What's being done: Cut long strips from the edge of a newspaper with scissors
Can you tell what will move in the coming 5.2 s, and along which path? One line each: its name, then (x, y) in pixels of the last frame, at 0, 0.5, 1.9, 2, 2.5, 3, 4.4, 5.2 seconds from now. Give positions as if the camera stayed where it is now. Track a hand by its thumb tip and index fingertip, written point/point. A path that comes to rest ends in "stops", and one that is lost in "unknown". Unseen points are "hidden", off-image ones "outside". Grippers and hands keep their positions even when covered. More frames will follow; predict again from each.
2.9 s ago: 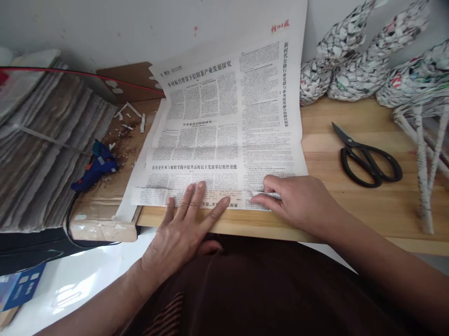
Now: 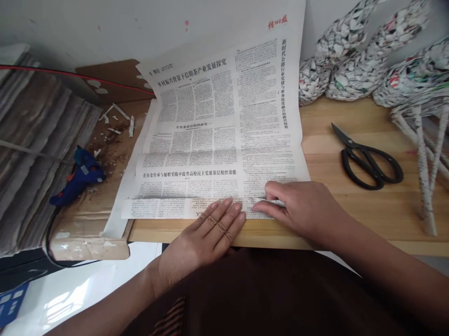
newspaper sheet: (221, 129) (220, 127) (219, 126) (219, 125) (218, 126) (216, 126) (211, 132) (209, 133)
left hand: (228, 241)/(244, 218) (238, 245)/(249, 217) (241, 247)/(257, 218) (243, 248)/(257, 218) (246, 244)/(262, 220) (247, 245)/(262, 219) (248, 251)/(264, 218) (179, 238)/(173, 207)
right hand: (255, 204)/(275, 203) (259, 204)/(278, 202) (265, 203)/(287, 199) (269, 200)/(291, 198) (291, 185)/(293, 186) (307, 183)/(301, 178) (289, 246)/(291, 211) (273, 244)/(270, 213)

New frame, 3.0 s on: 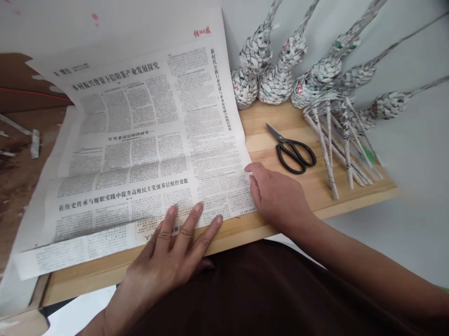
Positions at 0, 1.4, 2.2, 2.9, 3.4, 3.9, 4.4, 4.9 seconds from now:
newspaper sheet: (154, 134) (147, 141) (143, 143) (143, 142) (138, 141) (142, 140) (135, 143) (132, 144)
left hand: (210, 253)/(218, 222) (212, 258)/(220, 220) (129, 273)/(110, 239) (112, 283)/(69, 247) (126, 282)/(71, 249) (184, 274)/(171, 231) (99, 293)/(50, 258) (73, 305)/(105, 248)
right hand: (253, 178)/(250, 174) (248, 240)/(243, 207) (234, 243)/(226, 214) (254, 226)/(249, 198) (249, 229)/(252, 197) (198, 248)/(180, 227) (254, 228)/(252, 202) (247, 230)/(245, 207)

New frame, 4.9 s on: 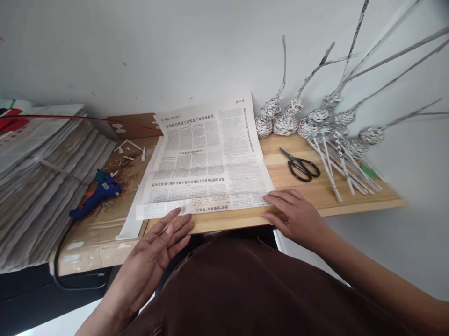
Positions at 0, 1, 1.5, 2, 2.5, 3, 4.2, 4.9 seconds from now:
newspaper sheet: (208, 151) (205, 167) (206, 169) (208, 168) stops
black scissors: (297, 164) (297, 164) (297, 165) (301, 174) (279, 197) (302, 213) (293, 219) (292, 220)
left hand: (176, 224)/(179, 210) (211, 223)/(213, 201) (218, 222)/(209, 203) unknown
right hand: (267, 213)/(265, 198) (255, 227)/(248, 221) (308, 172)/(308, 167) (293, 187)/(299, 190) (262, 215)/(273, 211) (297, 229)/(307, 226) (285, 233)/(298, 229) (286, 236)/(296, 230)

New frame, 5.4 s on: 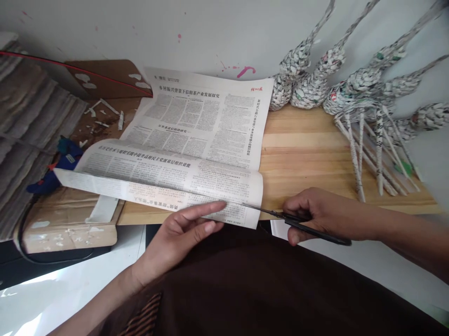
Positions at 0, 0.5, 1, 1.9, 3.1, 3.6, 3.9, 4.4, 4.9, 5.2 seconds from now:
newspaper sheet: (195, 147) (195, 145) (192, 145) (189, 145) (188, 147) (186, 147) (184, 146) (185, 144) (190, 145) (191, 145)
black scissors: (295, 222) (282, 219) (282, 218) (271, 216) (268, 216) (315, 203) (283, 216) (270, 213) (288, 218) (279, 219)
left hand: (218, 225)/(223, 206) (209, 223)/(214, 209) (207, 226)/(213, 209) (206, 232)/(213, 211) (187, 212)/(187, 200) (189, 212)/(188, 202) (188, 213)/(188, 204) (191, 222)/(194, 209) (206, 232)/(212, 218) (208, 233)/(214, 220)
right hand: (288, 243)/(299, 235) (272, 241)/(290, 229) (275, 241)/(289, 230) (261, 240)/(272, 231) (256, 237)/(271, 225) (302, 219)/(325, 222) (271, 235)/(289, 223) (256, 232)/(284, 225) (274, 236)/(301, 229) (264, 238)/(287, 232)

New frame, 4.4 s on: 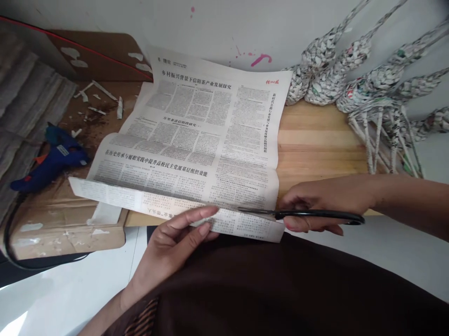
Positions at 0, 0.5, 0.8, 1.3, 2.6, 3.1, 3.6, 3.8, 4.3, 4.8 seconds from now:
black scissors: (298, 215) (317, 220) (307, 222) (309, 221) (277, 217) (275, 219) stops
left hand: (213, 224)/(212, 209) (230, 235)/(232, 218) (232, 236)/(235, 221) (231, 235)/(235, 218) (227, 241)/(234, 221) (209, 223)/(207, 210) (211, 224)/(209, 210) (213, 223)/(217, 215) stops
right hand: (288, 235)/(311, 228) (306, 239)/(327, 231) (298, 242)/(314, 234) (296, 245)/(313, 243) (259, 240)/(280, 236) (255, 240)/(272, 238) (256, 242)/(268, 236) (255, 242)/(270, 238) (252, 239)/(270, 236) (256, 242)/(268, 236)

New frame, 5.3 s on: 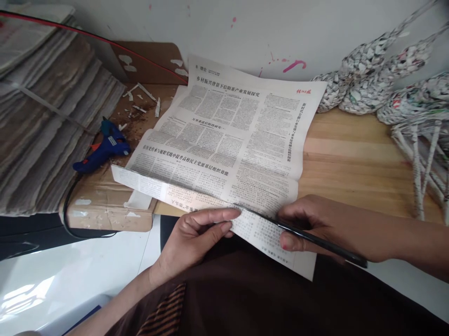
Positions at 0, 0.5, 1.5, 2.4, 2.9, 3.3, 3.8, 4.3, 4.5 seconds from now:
black scissors: (297, 233) (295, 232) (284, 230) (282, 221) (281, 220) (273, 219) (272, 219) (264, 216) (264, 215)
left hand: (234, 224)/(237, 214) (235, 225)/(237, 214) (232, 227)/(237, 215) (215, 210)/(213, 199) (215, 209)/(213, 198) (218, 212)/(216, 202) (216, 212)/(216, 202) stops
right hand: (280, 251)/(293, 247) (277, 252)/(294, 247) (259, 244)/(276, 243) (259, 236)/(283, 232) (265, 237)/(285, 230) (247, 234)/(271, 231) (249, 237)/(272, 231) (239, 230)/(262, 226) (242, 231)/(261, 225)

